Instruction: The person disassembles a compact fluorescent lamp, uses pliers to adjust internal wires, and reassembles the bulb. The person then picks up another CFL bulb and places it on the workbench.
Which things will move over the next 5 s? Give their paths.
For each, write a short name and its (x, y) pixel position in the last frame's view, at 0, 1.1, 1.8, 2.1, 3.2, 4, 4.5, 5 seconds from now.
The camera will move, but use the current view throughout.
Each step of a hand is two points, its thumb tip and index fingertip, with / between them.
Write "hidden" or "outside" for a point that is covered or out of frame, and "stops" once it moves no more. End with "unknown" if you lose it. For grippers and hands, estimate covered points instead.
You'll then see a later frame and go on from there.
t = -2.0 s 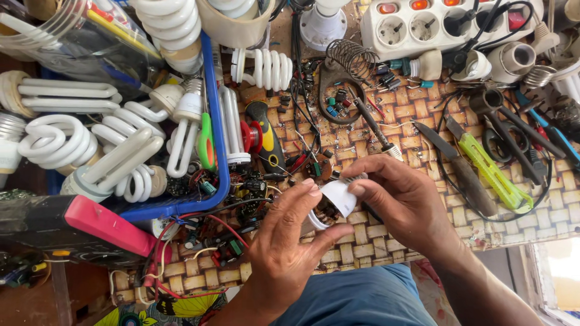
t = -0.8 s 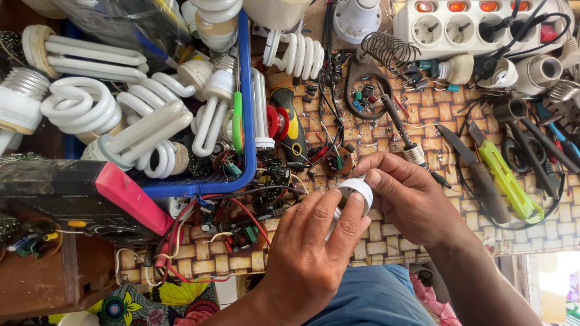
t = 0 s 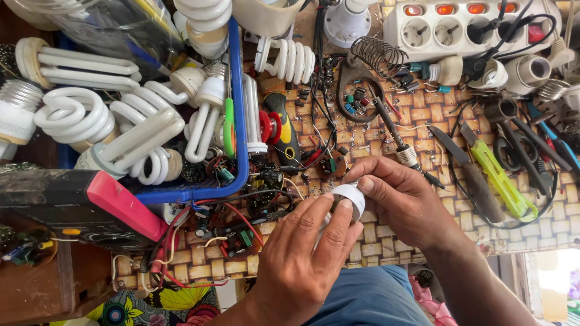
white U-tube CFL bulb: (344, 205) (346, 209) (342, 210) (344, 212) (357, 221) (359, 218) (358, 225) (360, 224)
left hand: (361, 226)/(346, 205) (362, 227)/(342, 199) (358, 228)/(333, 192) (363, 229)/(335, 195) (369, 236)/(349, 203) (368, 236)/(352, 216) (375, 241)/(346, 216) (377, 236)/(354, 213)
right hand: (362, 179)/(351, 181) (368, 195)/(365, 183) (364, 203)/(363, 187) (367, 204)/(365, 188) (387, 206)/(372, 187) (382, 199)/(362, 182) (388, 203)/(368, 184) (389, 201)/(370, 187)

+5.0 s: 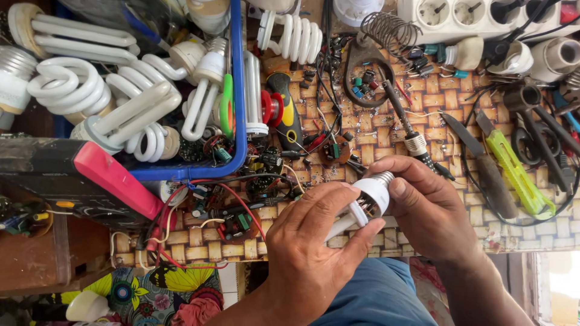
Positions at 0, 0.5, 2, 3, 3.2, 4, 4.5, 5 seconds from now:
white U-tube CFL bulb: (362, 207) (368, 202) (366, 184) (396, 194) (394, 194) (392, 204) (388, 209) (390, 212)
wooden-handled knife: (484, 166) (484, 166) (484, 166) (502, 192) (526, 216) (528, 289) (495, 277) (497, 267)
left hand: (379, 219)/(355, 193) (373, 210)/(360, 193) (360, 160)/(373, 151) (379, 154)/(404, 161) (379, 150)/(396, 159) (379, 150)/(394, 161) (377, 152)/(405, 172) (384, 159)/(400, 176)
right hand: (394, 185)/(375, 170) (387, 183)/(372, 169) (440, 190)/(455, 174) (524, 174)/(504, 174) (540, 190)/(533, 182) (472, 268)/(486, 252) (471, 268)/(441, 230) (446, 245)/(438, 225)

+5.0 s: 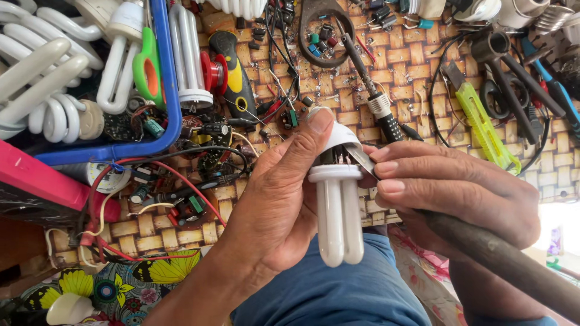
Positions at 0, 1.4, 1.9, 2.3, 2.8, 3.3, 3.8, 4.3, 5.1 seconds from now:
white U-tube CFL bulb: (335, 179) (310, 174) (323, 155) (319, 147) (316, 155) (311, 156) (310, 154) (322, 162) (316, 181)
wooden-handled knife: (449, 228) (418, 85) stops
left hand: (323, 118)/(345, 137) (278, 121)/(325, 138) (311, 129)/(334, 119) (346, 183)/(313, 118) (336, 191)/(309, 147) (325, 176)/(297, 143) (314, 173)/(299, 132) (365, 220)/(310, 135) (336, 183)/(300, 153)
right hand: (392, 210)/(385, 188) (341, 238)/(340, 196) (326, 204)/(342, 184) (386, 147)/(369, 123) (341, 149)/(327, 130) (337, 150)/(325, 110) (320, 184)/(318, 132) (342, 171)/(322, 127) (340, 147)/(305, 142)

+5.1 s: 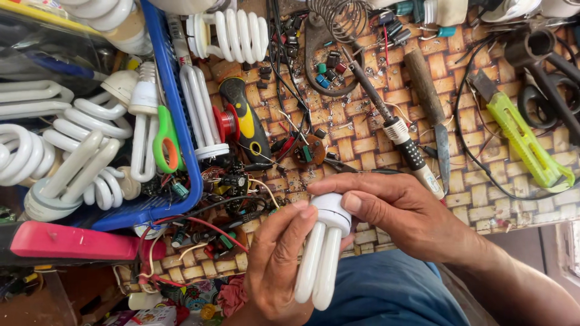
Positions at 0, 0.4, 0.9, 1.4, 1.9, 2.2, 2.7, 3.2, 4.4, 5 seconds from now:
white U-tube CFL bulb: (325, 235) (317, 238) (315, 236) (319, 237) (319, 240) (317, 235) (320, 234) (316, 226) (311, 219) (313, 230)
left hand: (347, 233)/(306, 214) (353, 240)/(296, 218) (354, 237)/(292, 206) (349, 242)/(304, 209) (357, 241)/(301, 212) (355, 240)/(304, 205) (357, 237)/(302, 203) (362, 234)/(293, 196) (350, 226)/(291, 196) (349, 234)/(292, 206)
right hand: (347, 201)/(315, 189) (347, 197)/(316, 186) (336, 183)/(305, 186) (343, 190)/(311, 195) (345, 192)/(318, 197) (343, 187)/(319, 192) (342, 172)/(318, 194) (340, 171)/(319, 188) (332, 165)/(343, 207) (333, 173)/(313, 194)

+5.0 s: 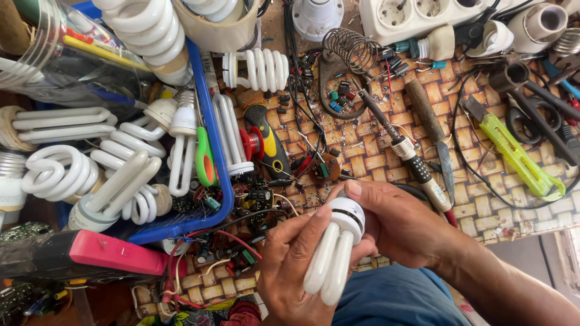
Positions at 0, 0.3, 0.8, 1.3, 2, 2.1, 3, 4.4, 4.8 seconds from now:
white U-tube CFL bulb: (337, 239) (333, 237) (350, 240) (342, 229) (348, 228) (349, 227) (348, 216) (370, 237) (370, 238)
left hand: (371, 240)/(323, 213) (359, 240)/(325, 223) (345, 247)/(332, 237) (349, 258)/(321, 218) (351, 254)/(327, 218) (353, 253)/(329, 217) (344, 243)/(330, 200) (352, 238)/(340, 211) (362, 251)/(348, 209)
right hand: (351, 187)/(333, 208) (357, 196)/(327, 176) (373, 238)/(351, 203) (372, 242)/(367, 202) (383, 236)/(376, 210) (383, 237)/(370, 211) (357, 238)/(353, 192) (396, 253)/(359, 212) (386, 252)/(357, 213)

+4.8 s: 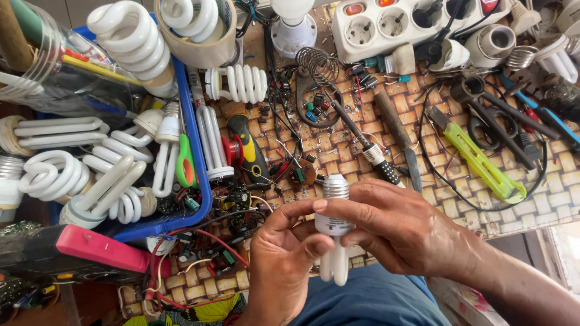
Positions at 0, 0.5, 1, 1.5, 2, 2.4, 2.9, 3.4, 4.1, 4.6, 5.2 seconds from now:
white U-tube CFL bulb: (334, 228) (329, 225) (353, 217) (517, 160) (467, 174) (342, 169) (317, 209) (312, 222) (301, 211) (353, 216) outside
black-handled pliers: (341, 188) (341, 188) (341, 188) (341, 188) (341, 188) (341, 188) (336, 175) (378, 196) (348, 186) (367, 189) (406, 195)
left hand: (326, 240)/(319, 204) (311, 222)/(321, 195) (333, 196)/(348, 191) (437, 146)/(454, 143) (411, 136)/(432, 132) (332, 111)/(348, 107) (329, 188)/(322, 162) (338, 226)/(325, 203) (292, 187)/(290, 161) (347, 151)/(361, 152) (412, 117)/(424, 113)
right hand: (347, 239)/(321, 204) (341, 235)/(322, 199) (386, 242)/(353, 214) (488, 193)/(515, 143) (437, 201)/(470, 145) (479, 147)/(498, 119) (357, 210)/(371, 207) (404, 248)/(404, 225) (351, 200)/(370, 200) (381, 203)/(351, 185) (544, 12)/outside

